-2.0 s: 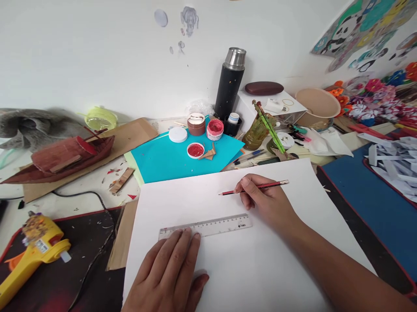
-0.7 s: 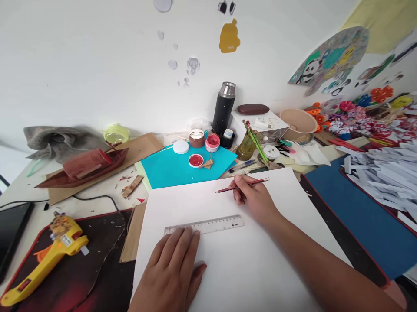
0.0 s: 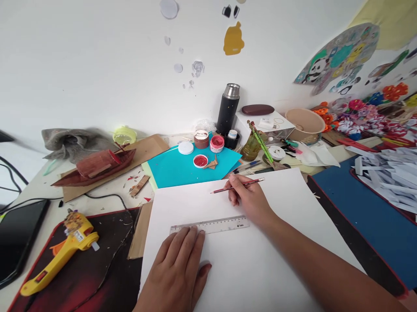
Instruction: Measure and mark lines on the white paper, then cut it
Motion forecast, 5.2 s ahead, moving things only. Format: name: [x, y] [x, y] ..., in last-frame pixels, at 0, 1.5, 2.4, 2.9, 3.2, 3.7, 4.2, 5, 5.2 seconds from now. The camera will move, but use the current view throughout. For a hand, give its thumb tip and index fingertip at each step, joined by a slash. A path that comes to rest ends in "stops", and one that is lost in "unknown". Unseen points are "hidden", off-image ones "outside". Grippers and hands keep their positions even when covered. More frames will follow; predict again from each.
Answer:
clear plastic ruler: [210, 226] [192, 226] stops
left hand: [205, 259]/[204, 234] [195, 257]/[192, 228] [192, 262]/[187, 231] [192, 262]/[186, 231] [194, 260]/[187, 231] [195, 263]/[186, 232] stops

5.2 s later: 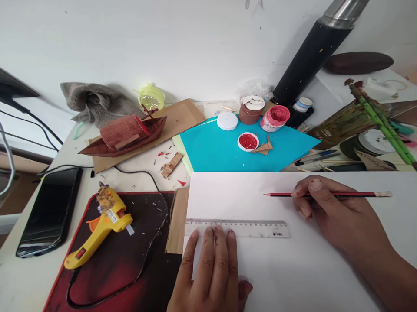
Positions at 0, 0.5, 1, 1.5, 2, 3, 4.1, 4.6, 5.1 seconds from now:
red and black pencil: [326, 194] [325, 194] [325, 195] [327, 200] [335, 211] [329, 216] [325, 216] stops
left hand: [247, 278]/[232, 235] [245, 278]/[231, 235] [242, 275]/[234, 234] [238, 273]/[234, 235] [236, 272]/[234, 236] stops
right hand: [307, 176]/[297, 197] [307, 177]/[295, 197] [308, 178]/[293, 197] [313, 184]/[293, 201] [324, 193]/[297, 212] [314, 198]/[297, 220] [308, 198]/[296, 221] [308, 198]/[296, 221] [304, 198]/[297, 221]

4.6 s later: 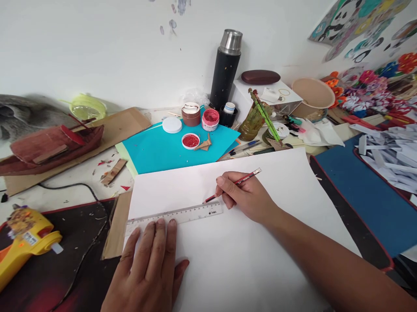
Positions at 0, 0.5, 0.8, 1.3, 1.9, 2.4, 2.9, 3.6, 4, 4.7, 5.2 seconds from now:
red and black pencil: [232, 186] [232, 186] [233, 185] [232, 186] [232, 185] [245, 169] [255, 162] [259, 158] [257, 160] [254, 162] [253, 164]
clear plastic ruler: [175, 218] [175, 217] [175, 218] [174, 218] [175, 218] [175, 217] [211, 213] [232, 202] [238, 202] stops
left hand: [181, 259]/[177, 225] [181, 257]/[176, 224] [181, 258]/[177, 225] [180, 259]/[178, 224] [182, 257]/[178, 223] [184, 260]/[179, 224] [219, 251]/[212, 219] [233, 245]/[231, 209] [239, 248]/[232, 209] [238, 247]/[229, 211] [237, 245]/[229, 210]
right hand: [215, 175]/[219, 197] [215, 176]/[219, 197] [216, 173]/[220, 195] [215, 175]/[220, 197] [216, 174]/[219, 195] [239, 150]/[233, 173] [251, 143]/[240, 166] [255, 138]/[244, 162] [250, 141]/[241, 164] [247, 144]/[237, 168] [243, 147]/[236, 170]

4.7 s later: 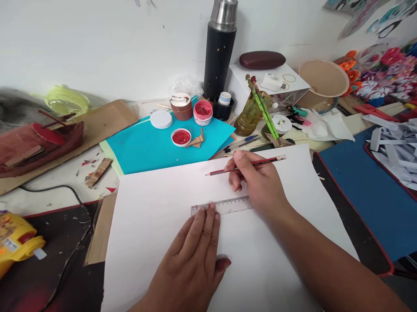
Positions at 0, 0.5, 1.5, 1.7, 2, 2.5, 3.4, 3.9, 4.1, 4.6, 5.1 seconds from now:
red and black pencil: [246, 166] [244, 168] [241, 170] [240, 170] [241, 170] [243, 169] [246, 170] [242, 173] stops
right hand: [236, 146]/[227, 171] [231, 150]/[226, 174] [227, 152]/[223, 176] [226, 152]/[223, 177] [226, 152]/[222, 177] [228, 150]/[224, 176] [230, 150]/[232, 181] [224, 156]/[230, 188] stops

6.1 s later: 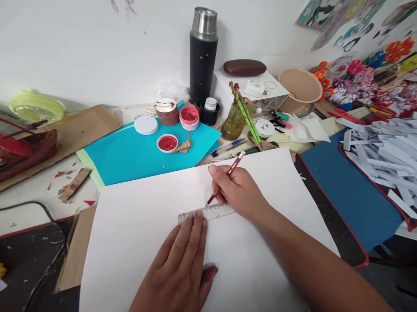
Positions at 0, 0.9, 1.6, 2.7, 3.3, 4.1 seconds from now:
red and black pencil: [225, 179] [229, 176] [229, 175] [229, 175] [228, 176] [206, 208]
clear plastic ruler: [216, 211] [216, 212] [216, 218] [218, 234] stops
left hand: [213, 262]/[211, 221] [213, 261]/[210, 221] [214, 259]/[213, 228] [190, 278]/[205, 253] [179, 281]/[197, 254] [177, 281]/[196, 255]
right hand: [206, 164]/[215, 193] [212, 157]/[218, 188] [216, 154]/[219, 183] [221, 157]/[217, 180] [220, 155]/[218, 180] [191, 192]/[197, 211]

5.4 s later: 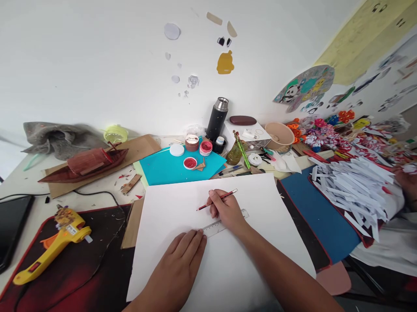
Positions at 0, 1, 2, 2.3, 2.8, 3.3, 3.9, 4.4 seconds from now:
red and black pencil: [217, 200] [221, 198] [185, 212] [185, 212] [185, 212] [186, 211] [234, 194] [239, 195]
left hand: [191, 255]/[206, 238] [187, 259]/[207, 239] [196, 266]/[208, 242] [197, 268]/[209, 241] [197, 268]/[210, 241] [195, 266]/[209, 241] [181, 262]/[205, 240] [182, 255]/[196, 236]
right hand: [209, 189]/[208, 205] [215, 185]/[212, 203] [175, 205]/[174, 219] [174, 205]/[175, 219] [175, 205]/[175, 220] [177, 203]/[176, 217] [231, 183]/[224, 195] [239, 184]/[231, 196]

